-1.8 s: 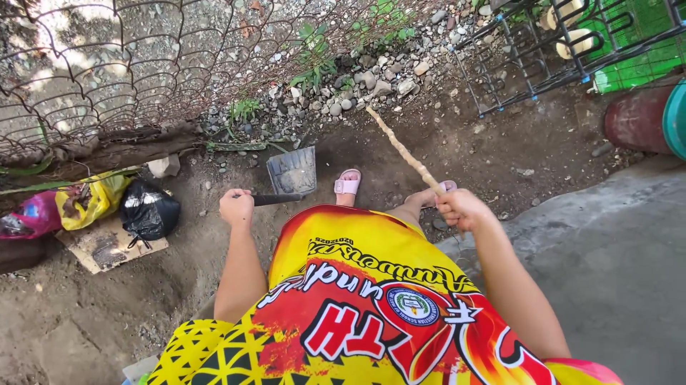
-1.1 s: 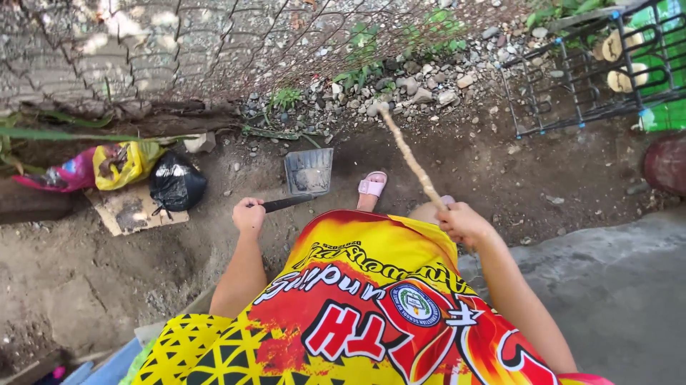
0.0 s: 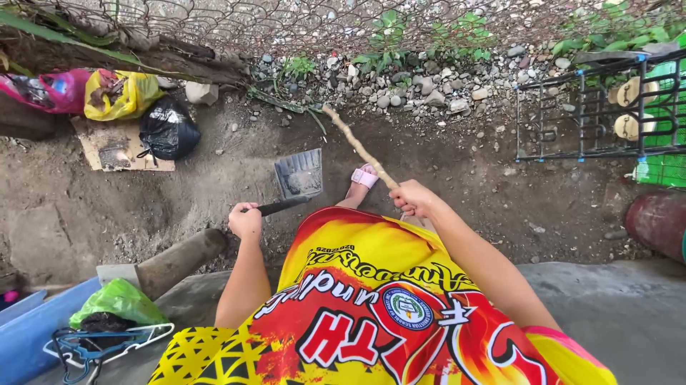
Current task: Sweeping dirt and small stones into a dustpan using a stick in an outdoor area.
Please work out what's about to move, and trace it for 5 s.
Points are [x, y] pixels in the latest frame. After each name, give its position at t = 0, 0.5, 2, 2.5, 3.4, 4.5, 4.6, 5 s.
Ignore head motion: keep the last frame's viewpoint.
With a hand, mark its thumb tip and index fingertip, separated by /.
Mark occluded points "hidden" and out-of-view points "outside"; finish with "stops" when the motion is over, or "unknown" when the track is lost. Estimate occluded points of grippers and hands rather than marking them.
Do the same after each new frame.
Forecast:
dark long-handled dustpan: [299, 176] [281, 165] [276, 179] [281, 187] [314, 158] [355, 122] [360, 123] [369, 136]
wooden stick: [361, 151] [375, 132] [362, 140] [374, 138] [453, 145] [485, 183] stops
left hand: [251, 211]/[255, 208] [242, 204]/[245, 200] [240, 214]/[244, 210] [243, 220]/[247, 218] [273, 175]/[278, 173] [299, 132]/[304, 130] [302, 131]/[308, 128] [306, 134]/[312, 132]
right hand: [390, 194]/[393, 194] [394, 180]/[397, 183] [391, 186]/[395, 188] [401, 181]/[403, 184] [452, 208]/[455, 211] [447, 220]/[445, 224] [447, 217]/[445, 222] [443, 205]/[444, 207]

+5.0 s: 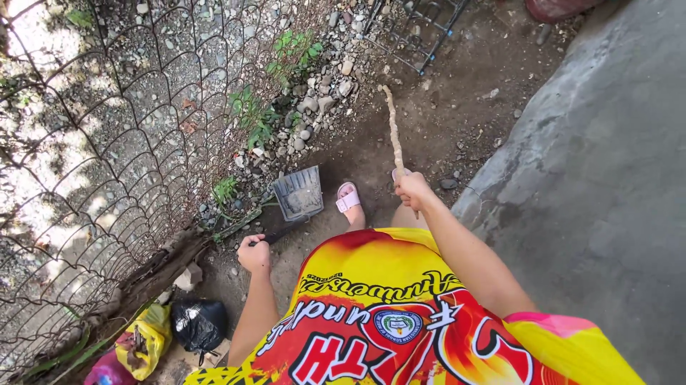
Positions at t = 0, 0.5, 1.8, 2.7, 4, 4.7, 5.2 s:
dark long-handled dustpan: [299, 196] [294, 202] [317, 198] [385, 210] [469, 177] stops
wooden stick: [394, 134] [389, 138] [488, 221] [460, 282] [465, 236] [470, 229] [452, 222]
left hand: [261, 244]/[262, 239] [259, 243]/[261, 237] [272, 230]/[276, 230] [348, 220]/[352, 220] [447, 180]/[449, 182] [435, 174]/[437, 176] [433, 171]/[436, 173]
right hand: [394, 180]/[395, 180] [407, 195]/[410, 197] [496, 279]/[486, 285] [446, 328]/[442, 332] [431, 274]/[431, 280] [437, 276]/[437, 282] [425, 287]/[426, 291]

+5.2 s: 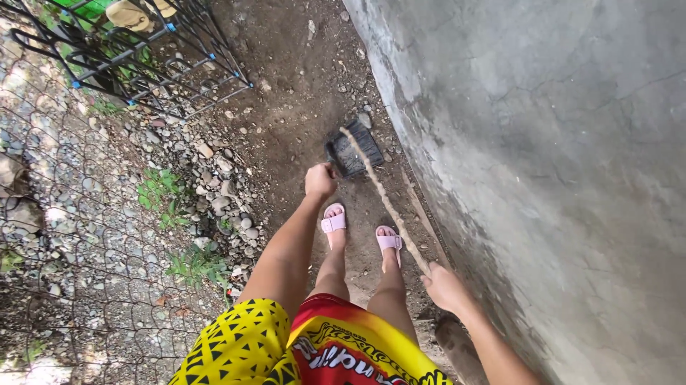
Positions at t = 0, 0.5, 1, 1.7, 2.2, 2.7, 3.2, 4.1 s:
dark long-handled dustpan: [354, 150] [354, 151] [357, 151] [358, 154] [360, 155] [315, 211] [202, 263] [247, 262]
wooden stick: [386, 200] [406, 186] [407, 214] [409, 199] [399, 222] [433, 230] [409, 240] [432, 252]
gray oblong stone: [364, 121] [364, 121] [371, 130] [371, 132] [361, 140] [297, 208] hidden hidden
left hand: [330, 176]/[334, 174] [332, 179]/[335, 178] [333, 180]/[337, 178] [333, 183]/[337, 181] [330, 190]/[332, 182] [260, 232]/[254, 230] [191, 350]/[186, 352] [216, 288]/[210, 280]
right hand: [425, 278]/[432, 275] [423, 251]/[432, 253] [447, 284]/[454, 282] [431, 270]/[440, 259] [440, 301]/[448, 298] [468, 305]/[472, 312] [465, 283]/[473, 289] [473, 317]/[481, 327]

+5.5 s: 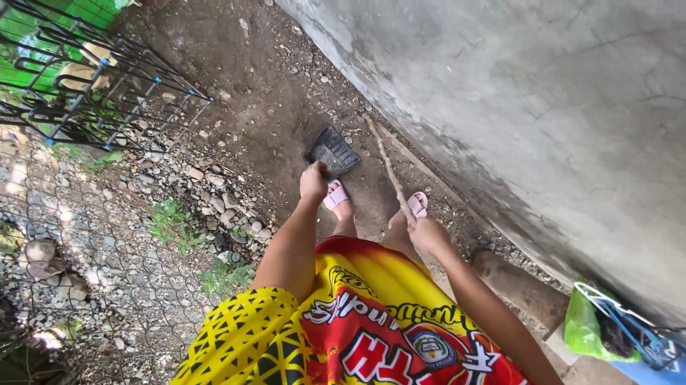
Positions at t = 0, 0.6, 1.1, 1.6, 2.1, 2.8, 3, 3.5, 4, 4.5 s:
wooden stick: [390, 171] [392, 166] [400, 167] [385, 182] [401, 168] [397, 174] [401, 163] [377, 168] [386, 158] [384, 160]
round gray stone: [359, 119] [359, 119] [359, 119] [359, 119] [359, 119] [349, 119] [345, 120] stops
right hand: [409, 229]/[415, 230] [412, 224]/[420, 227] [427, 225]/[434, 227] [427, 230]/[435, 232] [423, 223]/[431, 226] [441, 234]/[448, 237] [431, 222]/[437, 221] [420, 221]/[426, 220] [415, 215]/[422, 218] [416, 214]/[423, 213]

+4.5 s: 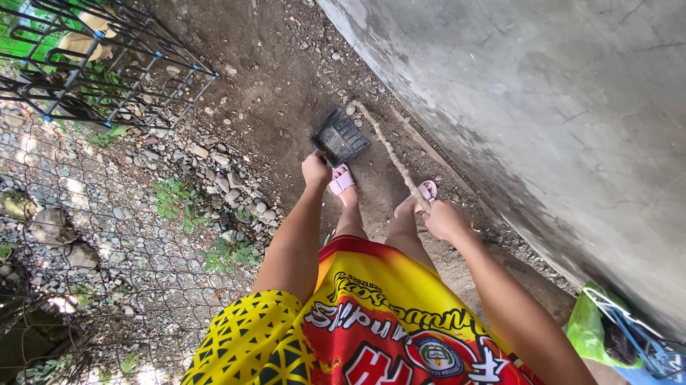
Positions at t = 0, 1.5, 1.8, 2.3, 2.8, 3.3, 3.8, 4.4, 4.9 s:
dark long-handled dustpan: [340, 137] [347, 191] [366, 228] [388, 246] [372, 243] [365, 238] stops
wooden stick: [393, 157] [460, 197] [451, 180] [450, 211] [435, 206] [426, 201] [428, 226] [428, 264] [428, 251]
round gray stone: [350, 108] [339, 156] [337, 187] [362, 210] [355, 214] stops
small pale pebble: hidden [362, 133] [362, 133] [362, 133] [362, 133] [362, 133] [364, 209] [364, 214] [365, 220]
left hand: [325, 167]/[324, 153] [323, 238]/[325, 231] [354, 280]/[351, 277] [374, 278]/[371, 272] [373, 266]/[370, 260] [374, 274]/[372, 268] [373, 274]/[373, 266] [374, 276]/[372, 269] [379, 277]/[375, 273]
right hand: [424, 217]/[432, 217] [502, 251]/[510, 245] [515, 237]/[520, 229] [502, 244]/[492, 223] [493, 244]/[481, 223] [478, 239]/[468, 218] [498, 262]/[484, 241] [496, 295]/[481, 275] [494, 293]/[479, 272]

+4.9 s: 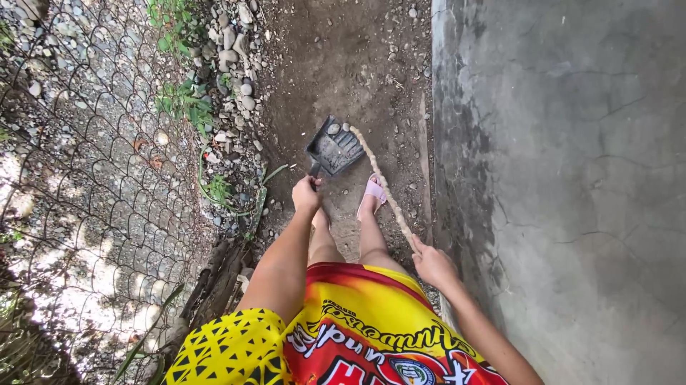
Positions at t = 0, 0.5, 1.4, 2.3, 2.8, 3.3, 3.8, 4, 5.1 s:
dark long-handled dustpan: [334, 148] [333, 147] [315, 150] [203, 113] [255, 156] [338, 164] [358, 103] [354, 95] [350, 89]
wooden stick: [384, 185] [384, 173] [405, 168] [387, 191] [400, 192] [403, 149] [410, 119] [410, 110] [413, 105]
round gray stone: [333, 128] [331, 129] [304, 152] hidden hidden hidden hidden hidden hidden
small pale pebble: [345, 126] [344, 125] [313, 128] hidden hidden hidden hidden hidden hidden
left hand: [317, 189]/[316, 184] [311, 190]/[314, 185] [250, 196]/[244, 196] [206, 289]/[208, 289] [184, 249]/[196, 249] [308, 157]/[298, 154] [350, 118]/[339, 114] [353, 109]/[343, 104] [344, 107]/[337, 95]
right hand: [414, 256]/[413, 234] [407, 245]/[409, 223] [427, 252]/[434, 229] [418, 264]/[423, 243] [423, 267]/[431, 243] [427, 219]/[431, 195] [433, 182]/[434, 159] [433, 172]/[434, 151] [446, 173]/[442, 149]

